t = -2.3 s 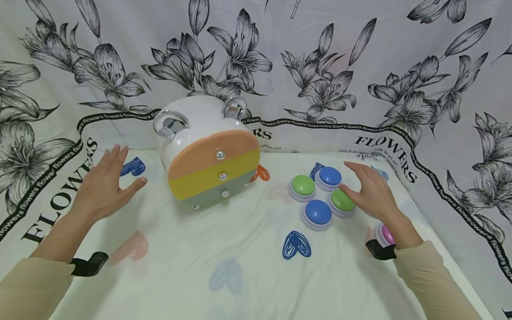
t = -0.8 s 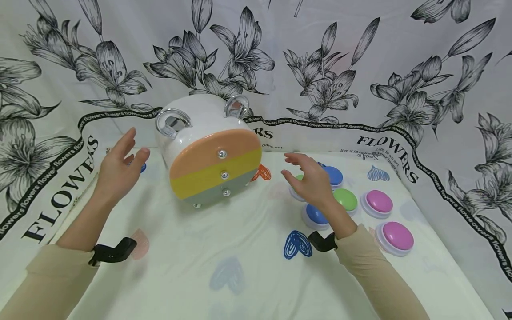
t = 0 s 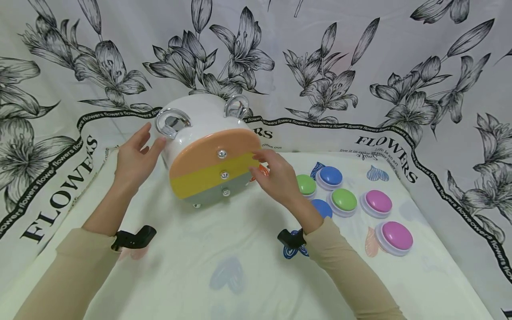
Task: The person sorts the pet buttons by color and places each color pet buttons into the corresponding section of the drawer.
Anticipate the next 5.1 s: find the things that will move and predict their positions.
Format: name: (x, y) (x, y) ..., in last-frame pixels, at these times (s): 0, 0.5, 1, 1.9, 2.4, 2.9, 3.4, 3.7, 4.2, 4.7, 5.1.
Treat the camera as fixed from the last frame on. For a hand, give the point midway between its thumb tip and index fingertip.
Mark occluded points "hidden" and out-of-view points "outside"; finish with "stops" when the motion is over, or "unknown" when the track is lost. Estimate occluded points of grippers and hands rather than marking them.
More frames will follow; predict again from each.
orange drawer with silver knob: (216, 149) (216, 149) (216, 149) (214, 149) (215, 152) (218, 157) (221, 162) (222, 166) (224, 170) (227, 174) (228, 177)
left hand: (147, 128) (157, 124) (159, 125) stops
right hand: (247, 160) (227, 157) (217, 155) (214, 153) (218, 156) (224, 163) (228, 170) (232, 175) (236, 183) (240, 191) (242, 195)

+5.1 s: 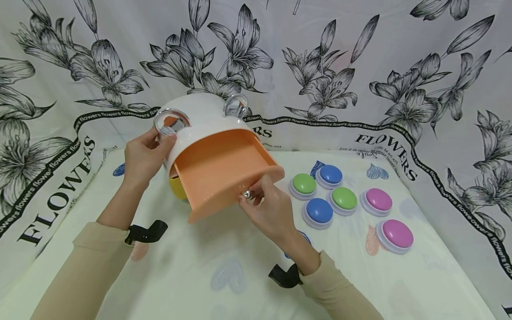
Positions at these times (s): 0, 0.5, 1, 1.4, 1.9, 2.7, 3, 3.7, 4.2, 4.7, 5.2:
blue pet button: (318, 212) (318, 212) (318, 212) (318, 212) (318, 212) (318, 212) (318, 211) (318, 211) (319, 210) (319, 197) (318, 179)
right hand: (242, 195) (243, 198) (242, 199) (265, 193) (302, 188) (315, 202) (316, 205) (314, 210) (315, 209) (316, 196) (315, 177)

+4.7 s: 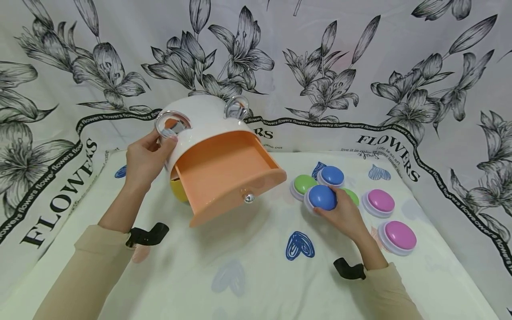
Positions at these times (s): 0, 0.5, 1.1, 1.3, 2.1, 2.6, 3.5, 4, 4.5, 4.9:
blue pet button: (321, 199) (320, 181) (315, 159) (312, 154) (273, 143) (240, 150) (206, 170) (202, 174) stops
right hand: (317, 197) (316, 179) (313, 157) (309, 150) (267, 141) (235, 146) (198, 168) (194, 173) stops

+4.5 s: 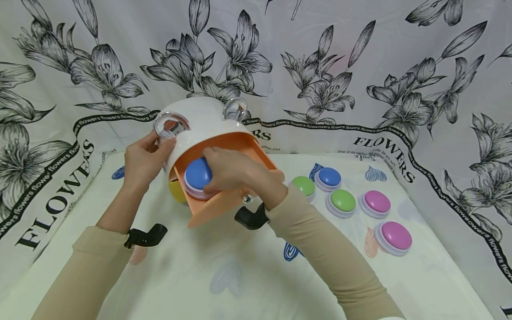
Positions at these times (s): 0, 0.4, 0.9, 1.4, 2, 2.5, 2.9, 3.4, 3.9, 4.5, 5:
right hand: (196, 174) (193, 173) (203, 160) (247, 135) (299, 131) (319, 146) (327, 159) (329, 170) (328, 176) (328, 178) (330, 172)

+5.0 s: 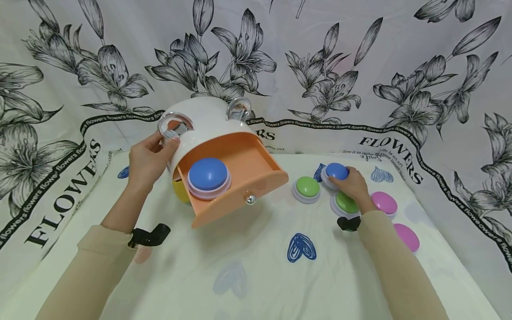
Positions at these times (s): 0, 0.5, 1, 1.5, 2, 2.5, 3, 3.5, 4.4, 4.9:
blue pet button: (336, 175) (336, 165) (325, 157) (311, 151) (295, 145) (273, 144) (255, 152) (249, 157) (246, 159) (247, 161)
right hand: (335, 173) (334, 162) (323, 153) (308, 147) (292, 142) (271, 140) (251, 148) (243, 153) stops

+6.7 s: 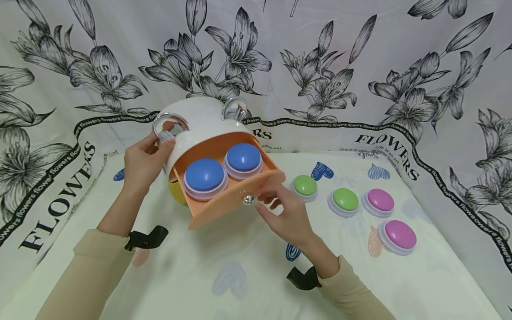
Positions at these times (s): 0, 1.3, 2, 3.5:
orange drawer with silver knob: (228, 180) (228, 181) (222, 171) (213, 153)
right hand: (252, 201) (239, 199) (229, 181) (213, 157)

